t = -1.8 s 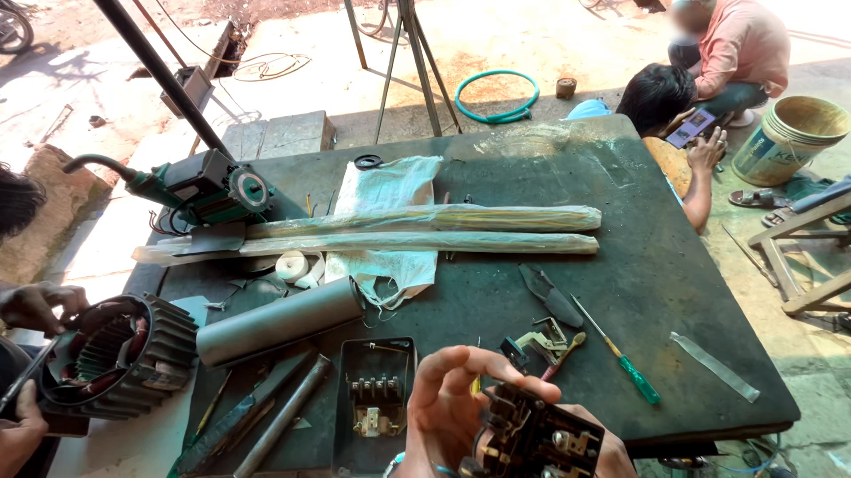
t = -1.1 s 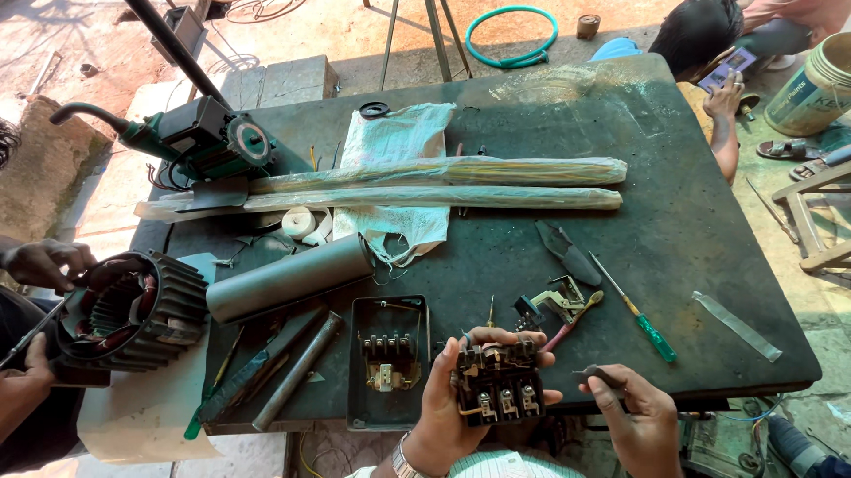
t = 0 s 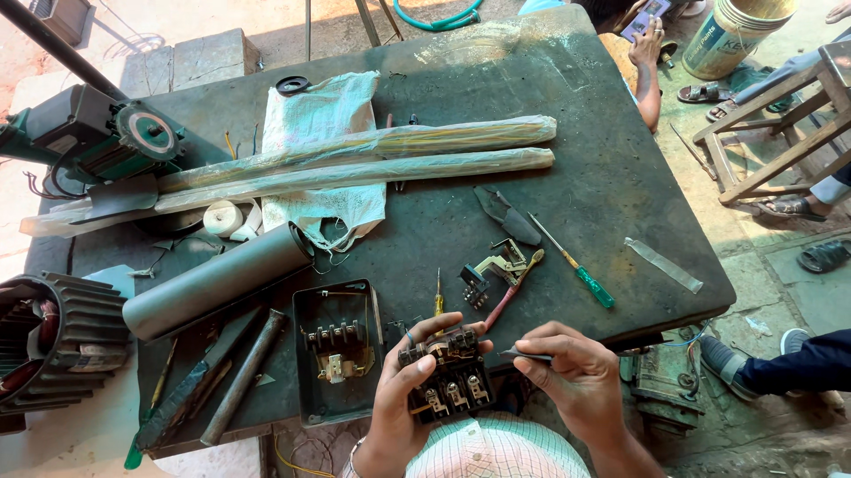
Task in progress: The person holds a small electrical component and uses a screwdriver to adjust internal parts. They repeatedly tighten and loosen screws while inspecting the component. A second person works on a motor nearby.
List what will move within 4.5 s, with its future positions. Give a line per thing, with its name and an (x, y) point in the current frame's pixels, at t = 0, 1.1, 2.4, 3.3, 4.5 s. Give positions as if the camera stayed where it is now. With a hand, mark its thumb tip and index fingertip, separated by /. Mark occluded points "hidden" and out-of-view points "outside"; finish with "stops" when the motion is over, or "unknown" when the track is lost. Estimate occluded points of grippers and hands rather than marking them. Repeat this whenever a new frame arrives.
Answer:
black electrical contactor block: (445, 374) (457, 365) (467, 370) (465, 361) (472, 366)
small piece of gray sandpaper: (527, 355) (522, 346) (578, 398) (521, 356) (511, 358)
left hand: (429, 356)/(457, 316) (440, 342)/(457, 322) (459, 354)/(469, 330) (477, 363)/(473, 333) (485, 372)/(474, 334)
right hand: (520, 364)/(521, 343) (526, 350)/(519, 335) (580, 391)/(572, 368) (530, 369)/(525, 346) (519, 375)/(515, 358)

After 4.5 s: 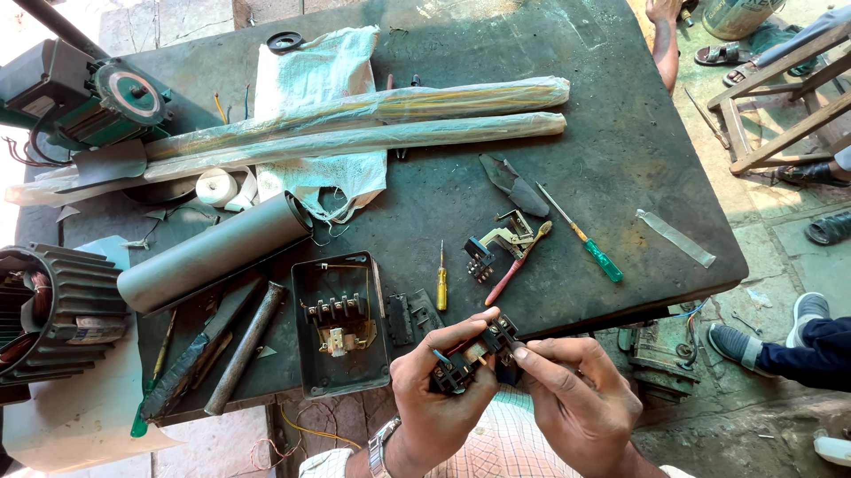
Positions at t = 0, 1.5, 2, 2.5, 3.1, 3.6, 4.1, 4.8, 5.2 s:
black electrical contactor block: (475, 355) (474, 369) (475, 367) (475, 363) (496, 345) (575, 330) (579, 340) (564, 337) (563, 343)
small piece of gray sandpaper: (516, 345) (508, 368) (525, 367) (541, 366) (548, 360) (630, 350) (633, 361) (612, 356) (610, 368)
left hand: (489, 360)/(477, 321) (487, 378)/(478, 338) (489, 372)/(480, 337) (490, 369)/(482, 335) (506, 341)/(502, 315) (519, 356)/(506, 349) (426, 291)/(432, 284) (557, 412)/(544, 302) (539, 397)/(539, 313)
right hand: (524, 362)/(520, 346) (513, 378)/(509, 364) (521, 375)/(514, 359) (549, 377)/(554, 368) (529, 365)/(538, 360) (612, 350)/(622, 348) (615, 358)/(624, 356) (598, 355)/(609, 348) (593, 367)/(606, 357)

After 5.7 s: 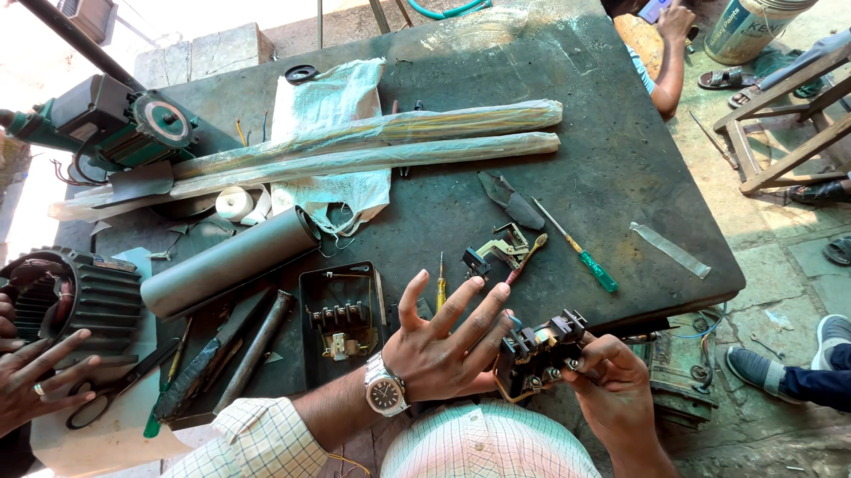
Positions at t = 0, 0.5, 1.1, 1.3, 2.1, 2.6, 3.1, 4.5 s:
black electrical contactor block: (541, 353) (533, 350) (504, 344) (480, 342) (369, 349) (392, 331) (432, 332) (427, 336)
small piece of gray sandpaper: (584, 376) (580, 372) (550, 365) (525, 361) (432, 369) (457, 347) (473, 330) (467, 338)
left hand: (508, 374)/(501, 319) (490, 352)/(487, 316) (460, 342)/(458, 309) (433, 340)/(432, 307) (317, 342)/(373, 291) (397, 321)/(406, 296) (448, 338)/(447, 302) (443, 341)/(443, 297)
right hand: (570, 376)/(583, 366) (561, 371)/(574, 365) (531, 365)/(542, 360) (509, 362)/(518, 357) (413, 373)/(423, 364) (444, 350)/(445, 341) (476, 348)/(478, 332) (472, 348)/(467, 335)

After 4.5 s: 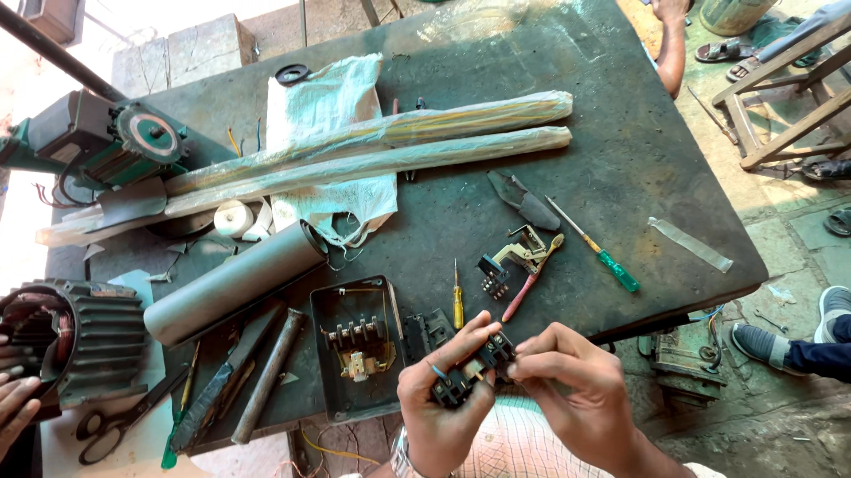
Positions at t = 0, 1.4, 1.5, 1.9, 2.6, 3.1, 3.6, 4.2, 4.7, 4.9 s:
black electrical contactor block: (472, 370) (471, 368) (471, 369) (471, 370) (473, 370) (471, 365) (472, 349) (467, 344) stops
left hand: (488, 373)/(486, 328) (484, 372)/(484, 324) (484, 372)/(483, 325) (485, 371)/(484, 326) (487, 373)/(485, 331) (484, 371)/(485, 326) (487, 354)/(490, 306) (483, 344)/(480, 304) stops
right hand: (517, 376)/(513, 365) (513, 371)/(508, 360) (513, 369)/(507, 359) (511, 372)/(505, 361) (512, 373)/(508, 364) (514, 368)/(510, 358) (521, 353)/(517, 343) (514, 349)/(508, 342) stops

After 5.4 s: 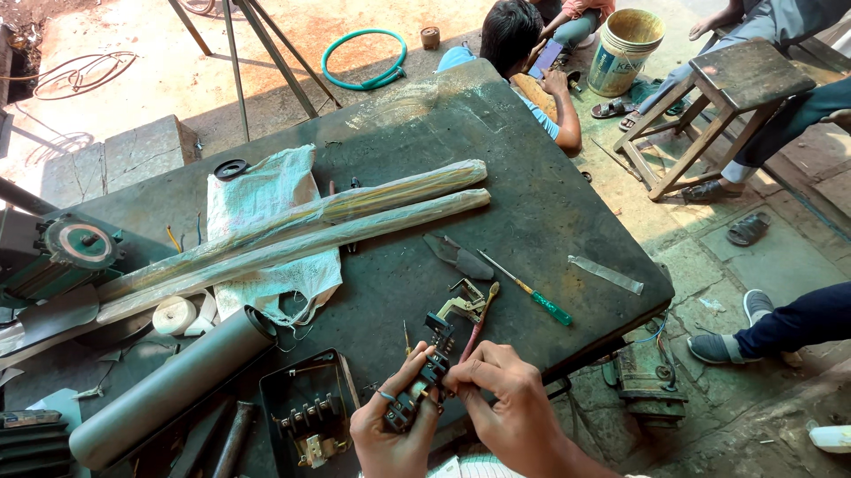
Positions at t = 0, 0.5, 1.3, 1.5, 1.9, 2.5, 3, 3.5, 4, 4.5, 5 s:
black electrical contactor block: (418, 389) (415, 391) (421, 387) (422, 386) (426, 386) (422, 382) (403, 377) (418, 381) (434, 405) (438, 408) (428, 395)
small piece of gray sandpaper: hidden hidden hidden hidden hidden hidden hidden (461, 366) (485, 357) (490, 362) (484, 404)
left hand: (431, 393)/(422, 353) (431, 393)/(419, 354) (441, 393)/(427, 354) (441, 392)/(428, 353) (444, 392)/(433, 354) (437, 385)/(420, 349) (425, 378)/(411, 348) (431, 384)/(415, 350) (429, 379)/(444, 361) (432, 378)/(443, 365) (440, 390)/(432, 365)
right hand: (458, 389)/(451, 383) (457, 390)/(449, 381) (460, 387)/(455, 375) (460, 384)/(455, 371) (464, 383)/(459, 372) (461, 380)/(456, 372) (452, 373)/(454, 371) (466, 370)/(469, 366) (494, 377)/(484, 354) (489, 380)/(489, 348) (474, 409)/(476, 398)

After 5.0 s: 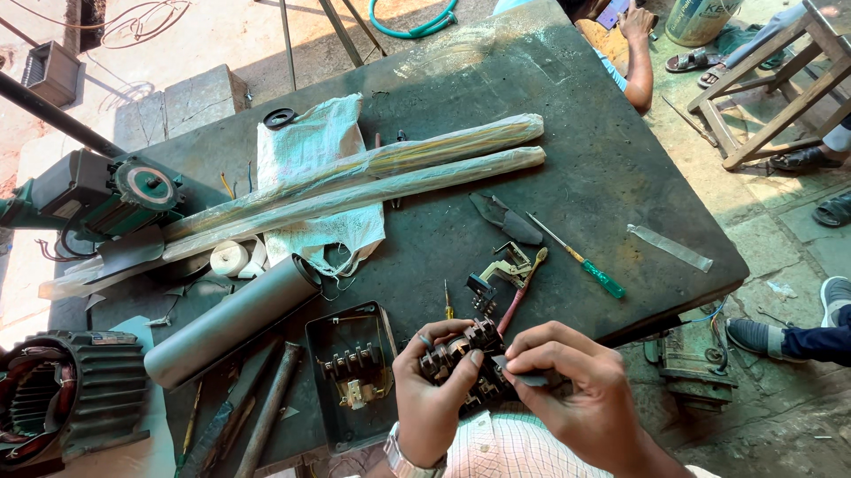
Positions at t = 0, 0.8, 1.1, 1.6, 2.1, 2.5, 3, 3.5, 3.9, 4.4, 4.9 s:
black electrical contactor block: (465, 358) (463, 365) (465, 365) (470, 367) (468, 364) (469, 363) (448, 360) (443, 355) (450, 357) (454, 363) (478, 378)
small piece of gray sandpaper: (524, 373) (512, 373) (516, 376) (515, 371) (515, 375) (517, 373) (515, 372) (518, 372) (517, 371) (522, 374) (533, 332)
left hand: (478, 355)/(471, 329) (484, 361)/(468, 327) (487, 363)/(471, 329) (488, 364)/(471, 331) (486, 362)/(470, 330) (487, 361)/(470, 330) (468, 358)/(453, 331) (460, 353)/(447, 327) (469, 356)/(452, 329) (474, 358)/(454, 331) (472, 354)/(476, 333)
right hand: (513, 377)/(516, 366) (495, 365)/(508, 361) (497, 366)/(509, 363) (497, 362)/(514, 365) (494, 362)/(511, 366) (496, 363)/(515, 367) (497, 363)/(514, 367) (489, 362)/(505, 366) (494, 361)/(509, 365) (495, 364)/(511, 370) (541, 341)/(534, 327)

